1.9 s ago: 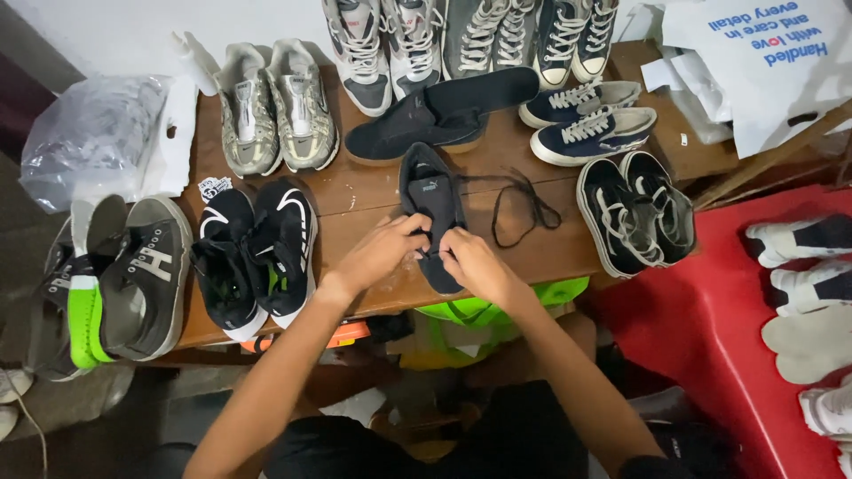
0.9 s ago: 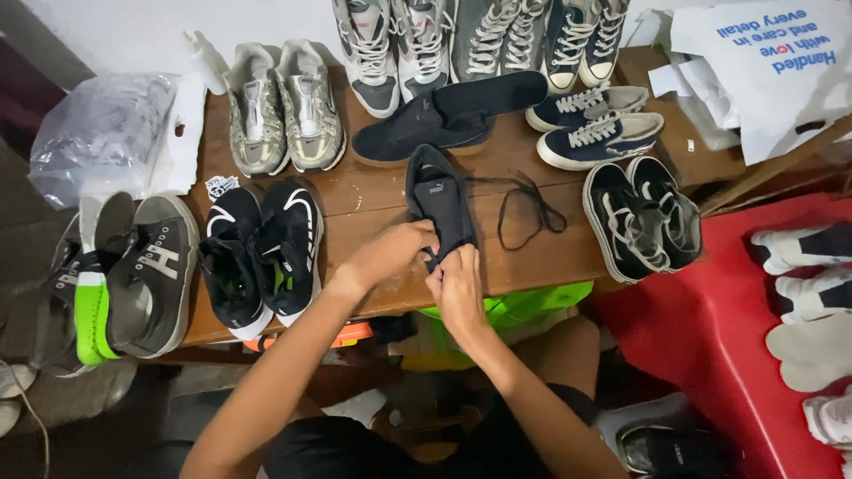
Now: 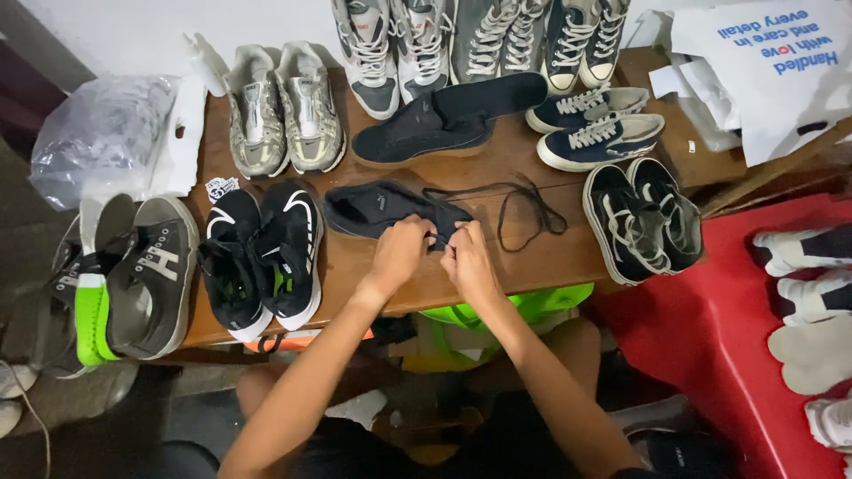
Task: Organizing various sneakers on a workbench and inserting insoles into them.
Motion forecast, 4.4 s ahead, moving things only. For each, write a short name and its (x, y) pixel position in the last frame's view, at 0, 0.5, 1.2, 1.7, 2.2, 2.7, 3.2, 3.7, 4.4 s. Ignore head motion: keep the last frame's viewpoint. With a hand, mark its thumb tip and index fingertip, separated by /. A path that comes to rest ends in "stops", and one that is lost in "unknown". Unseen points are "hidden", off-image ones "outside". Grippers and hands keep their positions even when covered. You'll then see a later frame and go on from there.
left hand: (430, 238)/(431, 236) (428, 240)/(431, 239) (431, 222)/(432, 222) (437, 229)/(435, 228) (398, 217)/(394, 223) (349, 210)/(346, 211) (351, 234)/(353, 230) (363, 211)/(353, 210) (390, 216)/(376, 193)
right hand: (450, 251)/(454, 251) (447, 249)/(452, 249) (440, 246)/(447, 249) (439, 246)/(448, 247) (439, 245)/(443, 239) (440, 243)/(442, 241) (442, 242)/(442, 240) (441, 242)/(444, 233) (519, 180)/(519, 177)

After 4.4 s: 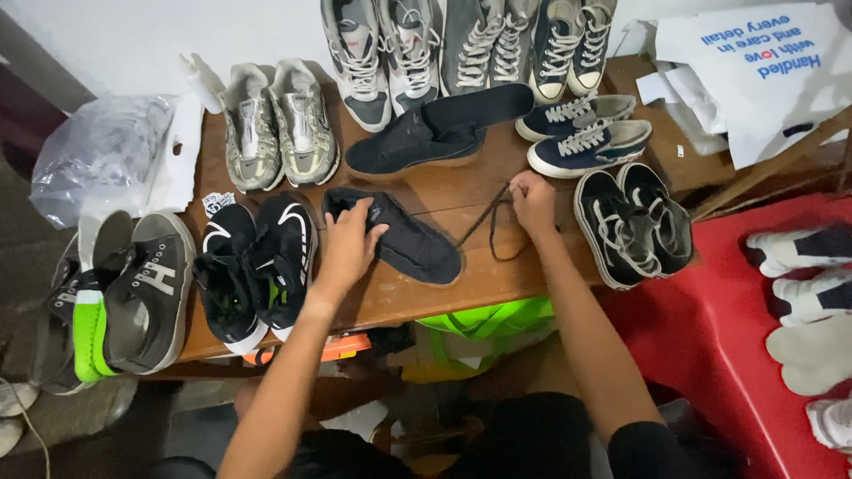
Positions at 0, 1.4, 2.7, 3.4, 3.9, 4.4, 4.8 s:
black Puma sneaker: (395, 236) (379, 233) (377, 231) (378, 232) (392, 233) (411, 224) (414, 222)
black shoelace: (501, 217) (499, 230) (497, 231) (488, 234) (472, 258) (469, 269) (467, 269)
left hand: (385, 226)/(371, 203) (409, 262)/(407, 253) (410, 256)/(408, 256) (413, 274)/(372, 249) (386, 296)/(366, 235) (409, 270)/(383, 223) (413, 271)/(384, 224)
right hand: (512, 187)/(512, 185) (427, 246)/(426, 250) (417, 259)/(406, 243) (407, 247)/(409, 249) (396, 274)/(405, 273) (399, 248)/(404, 248) (407, 243)/(411, 246)

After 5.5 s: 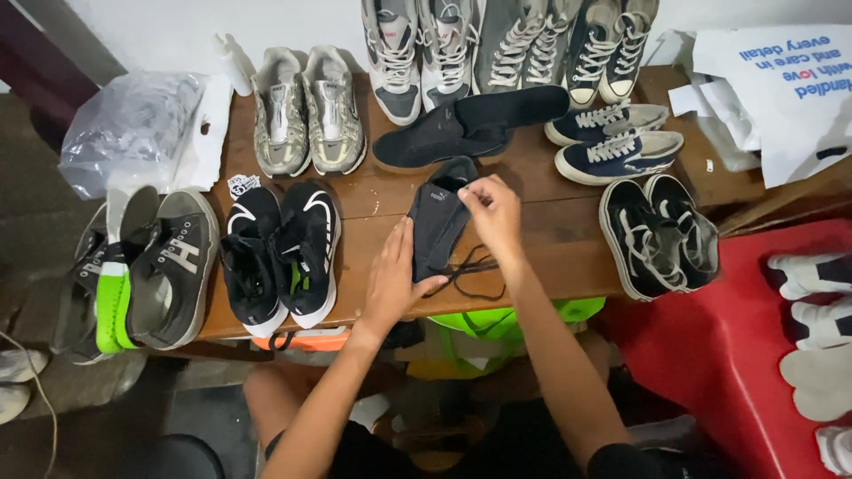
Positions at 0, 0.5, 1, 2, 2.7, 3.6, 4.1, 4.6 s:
black Puma sneaker: (438, 220) (439, 221) (451, 230) (451, 230) (451, 230) (461, 220) (462, 212) (467, 219)
black shoelace: (474, 270) (478, 272) (484, 300) (498, 269) (489, 263) (465, 271) (467, 264) (398, 202)
left hand: (447, 279)/(411, 217) (453, 288)/(412, 221) (432, 266)/(428, 269) (426, 180)/(426, 182) (431, 190)/(423, 180) (430, 261)/(442, 195) (416, 227)/(386, 192) (373, 197)/(377, 184)
right hand: (460, 194)/(464, 197) (459, 192)/(464, 181) (472, 270)/(479, 248) (463, 183)/(462, 177) (440, 190)/(437, 183) (473, 192)/(474, 192) (499, 192)/(502, 193) (503, 191)/(505, 191)

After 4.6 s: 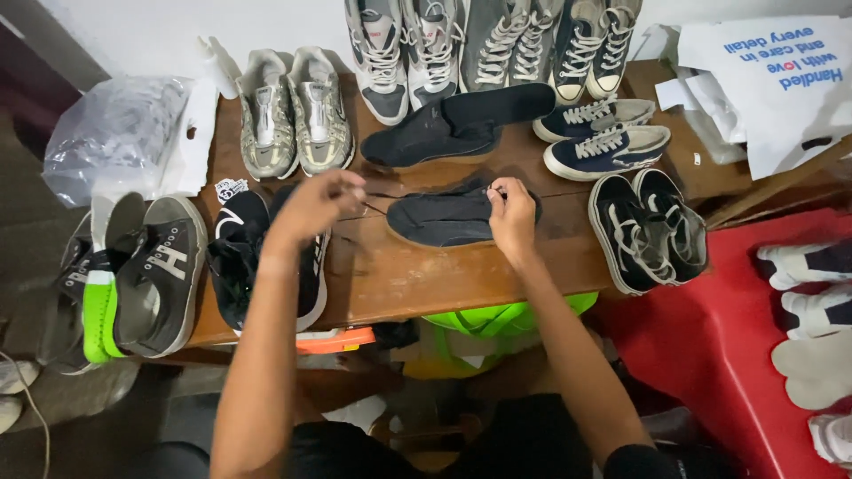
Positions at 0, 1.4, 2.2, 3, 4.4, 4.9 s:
black shoelace: (386, 202) (377, 192) (377, 192) (378, 192) (389, 194) (414, 197)
left hand: (361, 198)/(364, 184) (388, 248)/(386, 202) (375, 216)/(372, 205) (404, 213)/(408, 199) (425, 255)/(412, 199) (427, 256)/(410, 201)
right hand: (492, 189)/(494, 189) (479, 184)/(475, 185) (472, 174)/(470, 173) (463, 178)/(461, 177) (506, 166)/(504, 150) (508, 188)/(532, 222)

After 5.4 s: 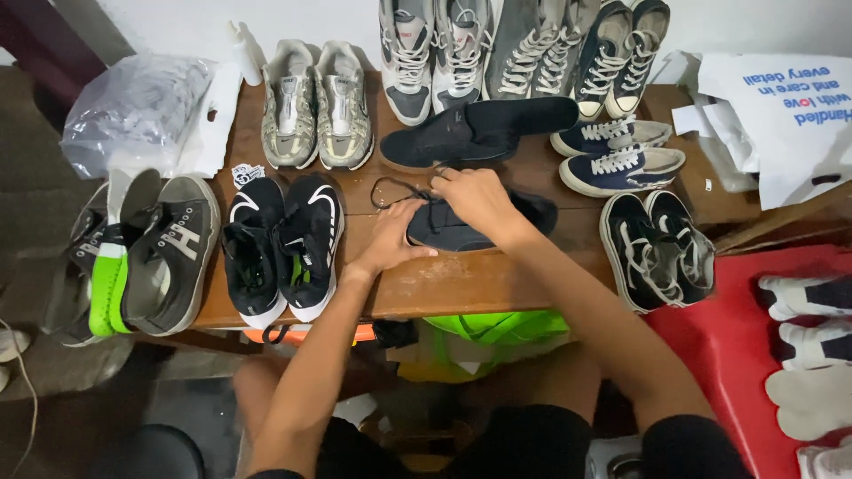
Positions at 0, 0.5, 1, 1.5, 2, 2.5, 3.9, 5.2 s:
black shoelace: (406, 190) (410, 195) (490, 194) (475, 199) (434, 183) (463, 184) (438, 202) (469, 187)
left hand: (437, 255)/(426, 202) (437, 257)/(427, 204) (436, 258)/(427, 204) (437, 258)/(425, 205) (437, 258)/(426, 203) (438, 257)/(427, 203) (437, 258)/(426, 204) (446, 237)/(442, 197)
right hand: (433, 185)/(439, 190) (470, 195)/(491, 205) (549, 178)/(567, 191) (551, 233)/(537, 212) (428, 172)/(434, 185) (491, 175)/(497, 166) (449, 200)/(461, 203) (492, 190)/(495, 202)

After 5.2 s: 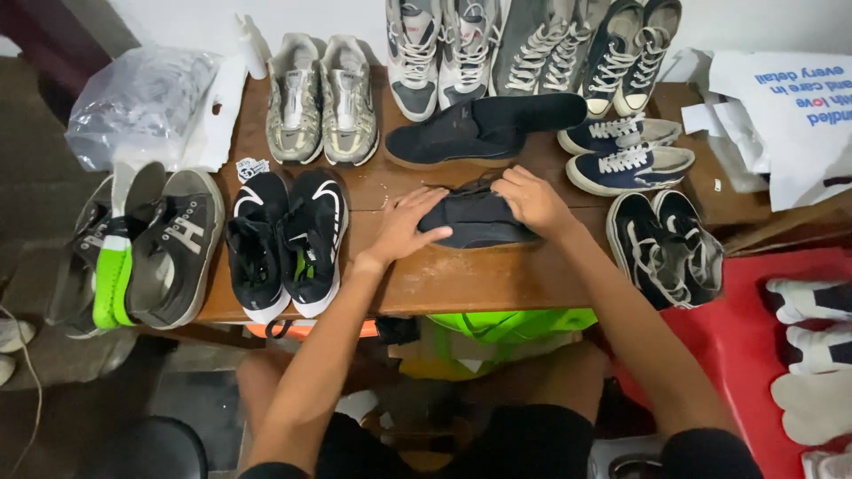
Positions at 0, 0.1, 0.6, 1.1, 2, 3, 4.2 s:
black Puma sneaker: (482, 218) (482, 217) (484, 216) (485, 218) (455, 229) (453, 227) (448, 231)
black shoelace: (473, 185) (473, 185) (473, 185) (473, 185) (473, 185) (402, 182) (518, 205)
left hand: (451, 233)/(447, 192) (449, 225)/(451, 194) (452, 236)/(450, 194) (451, 237)/(450, 195) (467, 280)/(434, 247) (434, 229)/(437, 222) (424, 205)/(429, 177)
right hand: (499, 186)/(502, 198) (498, 184)/(502, 199) (510, 185)/(497, 194) (514, 184)/(500, 191) (485, 209)/(481, 193) (467, 227)/(467, 226) (581, 99)/(584, 64)

